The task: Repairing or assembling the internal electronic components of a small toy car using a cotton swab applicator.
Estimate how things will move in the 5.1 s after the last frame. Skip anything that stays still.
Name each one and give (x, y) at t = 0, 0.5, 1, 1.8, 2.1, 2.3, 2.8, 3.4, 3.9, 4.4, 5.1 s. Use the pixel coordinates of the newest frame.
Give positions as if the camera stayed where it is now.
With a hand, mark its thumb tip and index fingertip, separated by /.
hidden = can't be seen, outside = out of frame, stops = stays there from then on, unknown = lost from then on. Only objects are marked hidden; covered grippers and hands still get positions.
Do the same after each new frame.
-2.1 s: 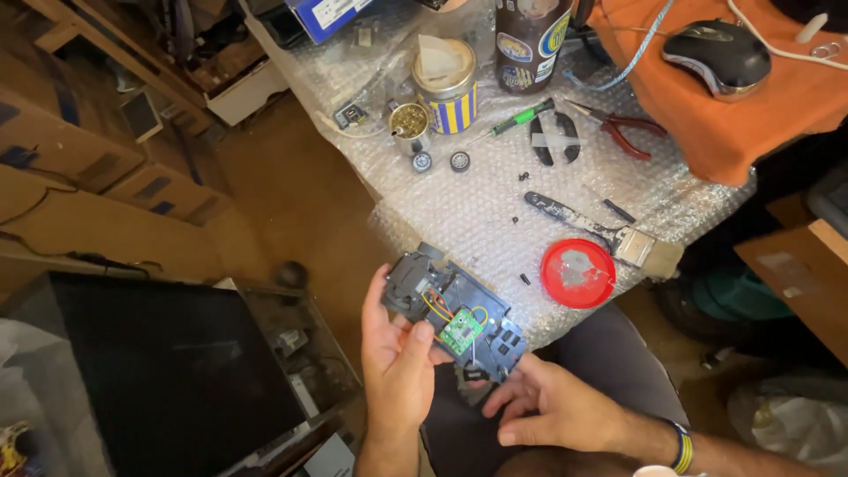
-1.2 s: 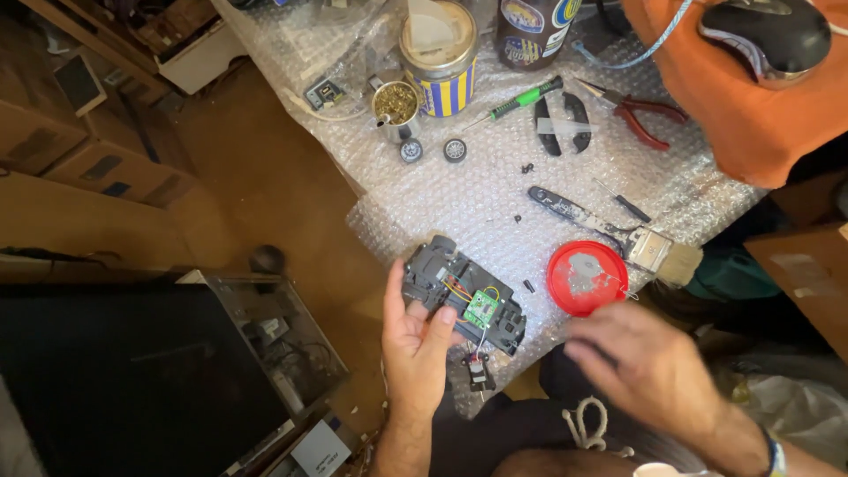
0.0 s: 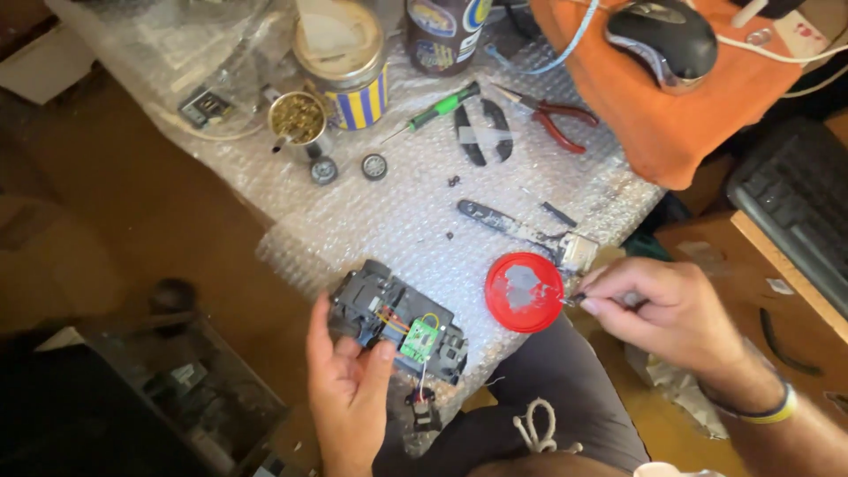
small black plastic peg: (575, 299) (538, 283) (514, 275) (504, 277) (511, 282) (509, 278) (510, 277) (510, 281) (518, 278) (543, 325) (494, 336)
right hand: (587, 307)/(591, 299) (548, 287)/(547, 280) (532, 271)/(522, 274) (520, 278)/(535, 284) (516, 287)/(520, 272) (546, 275)/(514, 278) (514, 285)/(518, 273) (518, 285)/(518, 271) (524, 275)/(529, 274) (552, 322)/(545, 315) (501, 345)/(498, 334)

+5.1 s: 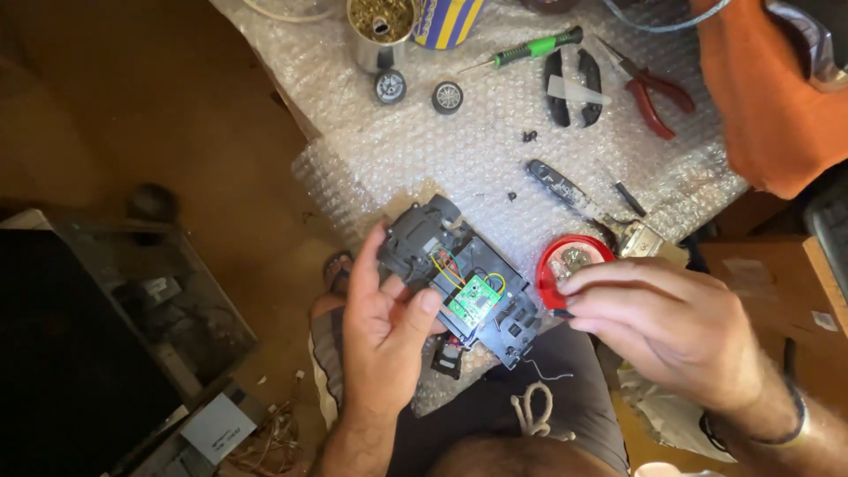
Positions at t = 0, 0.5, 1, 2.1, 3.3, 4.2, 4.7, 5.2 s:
small black plastic peg: (562, 313) (531, 310) (525, 306) (517, 306) (519, 304) (516, 302) stops
left hand: (435, 295)/(379, 231) (432, 292)/(385, 225) (435, 292)/(387, 224) stops
right hand: (572, 324)/(571, 312) (541, 326)/(541, 307) (532, 319)/(536, 304) (526, 313)/(527, 298) (536, 314)/(524, 309) (527, 312)/(523, 303) (522, 310)/(523, 302) (517, 310)/(522, 298)

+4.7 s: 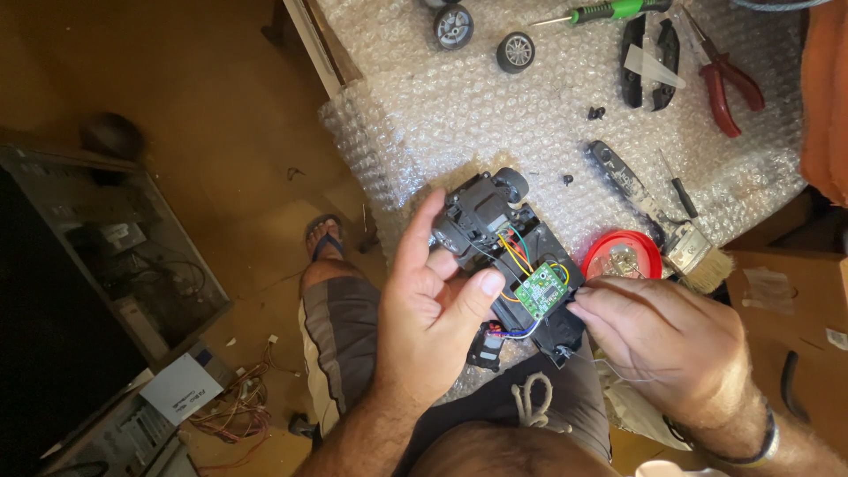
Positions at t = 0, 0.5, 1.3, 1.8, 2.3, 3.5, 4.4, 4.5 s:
black toy car chassis with circuit board: (511, 265) (511, 264) (511, 267) (521, 274) (517, 272) (513, 268) (521, 283) (517, 283)
small black plastic peg: (570, 299) (568, 297) (583, 302) (586, 315) (580, 312) (573, 303) hidden hidden
right hand: (577, 310)/(581, 301) (571, 308)/(582, 296) (595, 320)/(596, 293) (591, 330)/(600, 316) (589, 323)/(593, 318) (583, 309)/(589, 314) (609, 372)/(625, 339) (605, 377)/(629, 342)

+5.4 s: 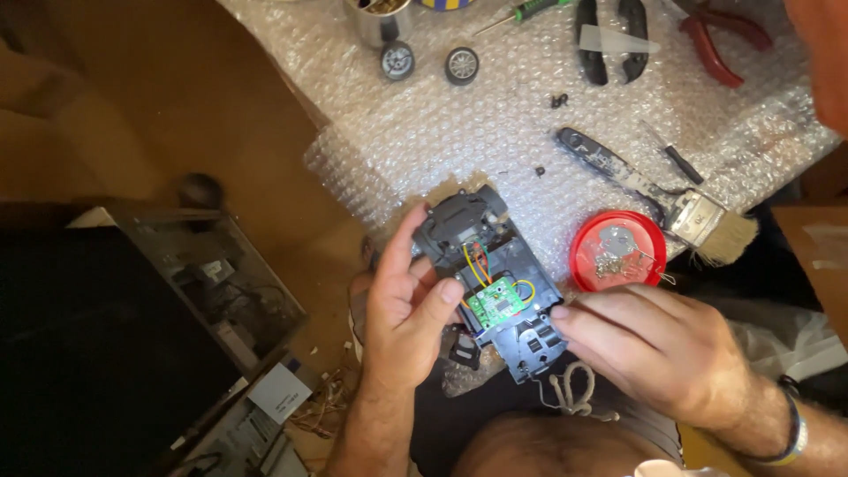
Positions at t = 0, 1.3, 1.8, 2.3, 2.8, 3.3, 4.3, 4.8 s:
black toy car chassis with circuit board: (488, 282) (496, 280) (489, 274) (488, 265) (493, 263) (487, 265) stops
thin metal wire applicator: (656, 270) (656, 270) (656, 270) (656, 270) (665, 264) (661, 254) (641, 245) (637, 253)
left hand: (456, 283)/(420, 211) (453, 284)/(423, 210) (472, 288)/(427, 212) (492, 289)/(427, 212) (477, 282)/(449, 243) (453, 280)/(437, 247) (580, 284)/(678, 199) (573, 279)/(697, 177)
right hand: (565, 343)/(560, 316) (559, 340)/(568, 316) (681, 334)/(709, 304) (666, 305)/(697, 275) (674, 292)/(685, 264) (680, 274)/(686, 252) (675, 260)/(668, 248) (672, 265)/(661, 263)

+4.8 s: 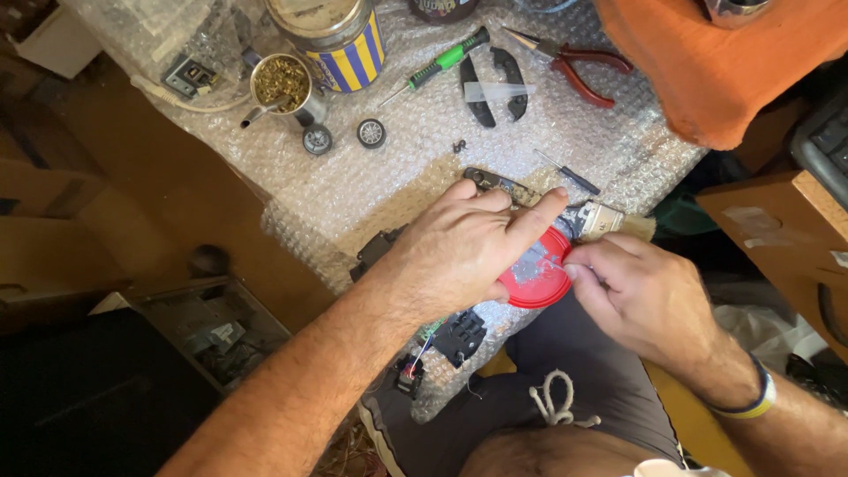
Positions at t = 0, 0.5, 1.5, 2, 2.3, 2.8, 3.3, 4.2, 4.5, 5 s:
thin metal wire applicator: (553, 261) (549, 268) (520, 322) (487, 327) (486, 325) (486, 324) (490, 319) (491, 336) stops
left hand: (496, 293)/(558, 194) (493, 295)/(559, 192) (352, 370)/(319, 317) (424, 391)/(432, 334) (430, 384)/(440, 324) (434, 384)/(447, 328) (437, 378)/(450, 326) (429, 363)/(459, 321) stops
right hand: (576, 268)/(571, 267) (575, 276)/(577, 274) (540, 331)/(536, 314) (525, 347)/(505, 332) (515, 342)/(505, 326) (510, 343)/(503, 324) (509, 334)/(501, 317) (509, 352)/(509, 331) (496, 341)/(526, 353) (499, 337)/(523, 346)

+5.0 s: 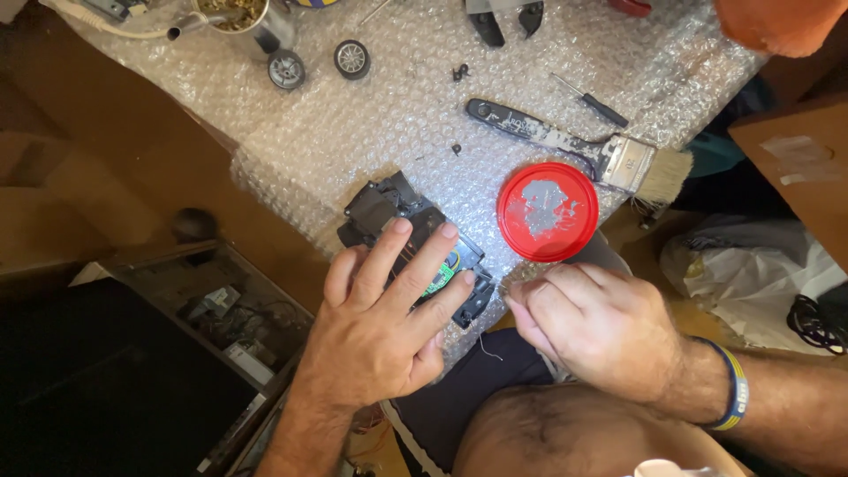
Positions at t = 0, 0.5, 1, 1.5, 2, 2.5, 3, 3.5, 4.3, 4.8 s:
left hand: (433, 328)/(470, 279) (433, 327)/(468, 279) (432, 328)/(468, 279) (436, 324)/(468, 276) (436, 325)/(469, 277) (430, 325)/(468, 277) (431, 328)/(468, 279) (431, 324)/(469, 278) (430, 324)/(468, 277) (438, 344)/(464, 283)
right hand: (509, 297)/(537, 305) (509, 301)/(540, 313) (507, 302)/(543, 316) (505, 297)/(545, 318) (503, 302)/(546, 320) (508, 299)/(544, 315) (508, 303)/(549, 323) (508, 303)/(549, 322) (506, 295)/(545, 314) (512, 316)/(531, 310)

